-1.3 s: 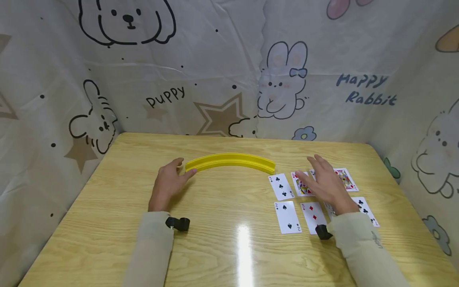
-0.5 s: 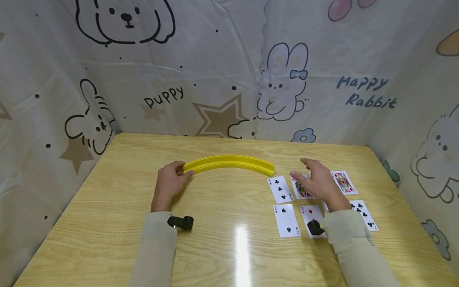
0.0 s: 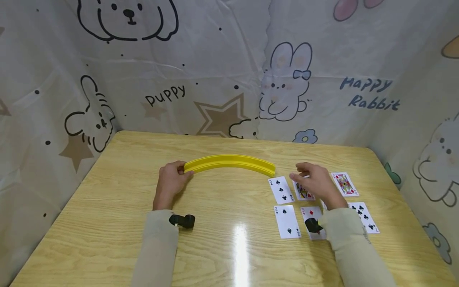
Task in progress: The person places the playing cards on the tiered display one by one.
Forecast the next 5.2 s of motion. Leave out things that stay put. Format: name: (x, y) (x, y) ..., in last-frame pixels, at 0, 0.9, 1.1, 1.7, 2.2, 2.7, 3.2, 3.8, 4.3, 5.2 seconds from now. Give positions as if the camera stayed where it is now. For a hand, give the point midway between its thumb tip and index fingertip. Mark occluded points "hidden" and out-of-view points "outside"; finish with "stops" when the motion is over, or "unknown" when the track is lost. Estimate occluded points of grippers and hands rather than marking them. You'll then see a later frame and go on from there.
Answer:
three of clubs playing card: (282, 191) (282, 191) (282, 191) (281, 191) (281, 191) (283, 191) (285, 189) (284, 182) (280, 177) (267, 168)
right hand: (291, 169) (282, 174) (281, 176) (278, 181) (278, 181) (281, 179) (284, 176) (285, 170) (283, 167) (272, 160)

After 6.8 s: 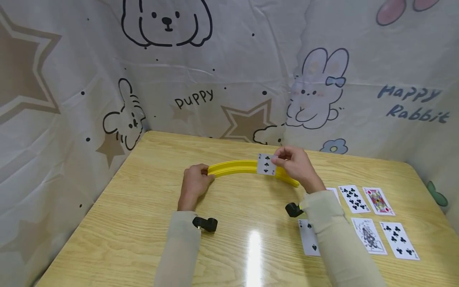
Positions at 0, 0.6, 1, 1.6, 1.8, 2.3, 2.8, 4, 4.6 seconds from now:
three of clubs playing card: (266, 164) (251, 159) (242, 158) (230, 156) (225, 156) (220, 158) stops
right hand: (271, 159) (257, 153) (247, 152) (236, 150) (231, 150) (226, 151) (225, 152) (256, 155) (275, 160)

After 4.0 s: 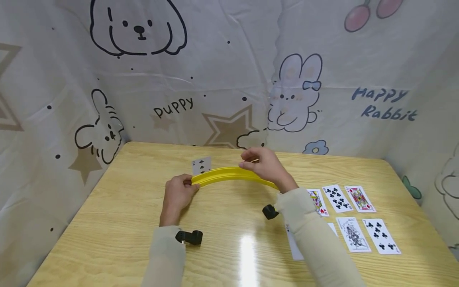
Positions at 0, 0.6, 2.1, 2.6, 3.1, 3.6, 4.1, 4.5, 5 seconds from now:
right hand: (239, 161) (258, 166) (290, 189) (295, 200) (298, 208) (297, 216) (298, 222) stops

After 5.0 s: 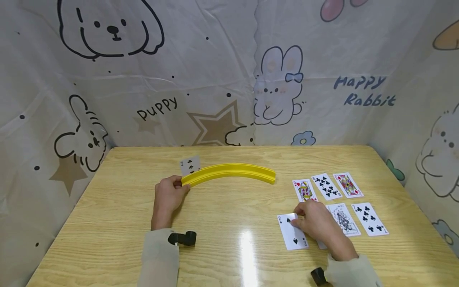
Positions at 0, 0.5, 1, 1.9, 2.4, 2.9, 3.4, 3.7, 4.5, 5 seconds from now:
two of spades playing card: (293, 231) (292, 232) (292, 230) (285, 216) (280, 204) (274, 194) (264, 182) (259, 178) (242, 172) (235, 171)
right hand: (290, 216) (290, 216) (290, 212) (288, 203) (286, 196) (280, 186) (270, 176) (264, 172) (248, 166) (242, 164)

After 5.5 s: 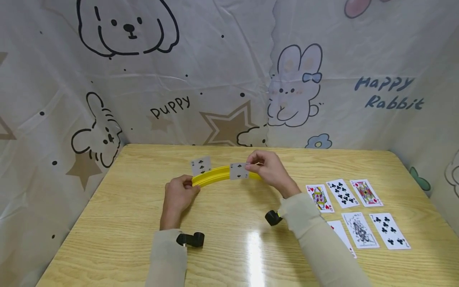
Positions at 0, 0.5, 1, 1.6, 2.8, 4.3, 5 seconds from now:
two of spades playing card: (240, 171) (229, 171) (221, 171) (210, 172) (202, 177) stops
right hand: (246, 164) (236, 165) (228, 164) (217, 167) (209, 170) (224, 167) (238, 168)

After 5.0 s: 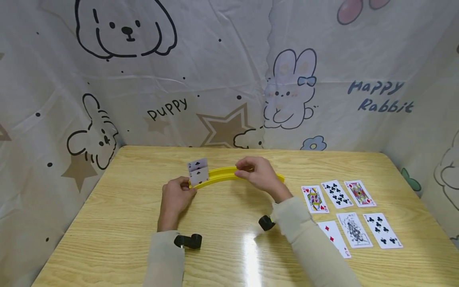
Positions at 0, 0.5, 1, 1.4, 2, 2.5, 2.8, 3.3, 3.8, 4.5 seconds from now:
right hand: (235, 169) (248, 171) (259, 172) (267, 174) (282, 176) (293, 179) (300, 181) (307, 184) (313, 185) (312, 186)

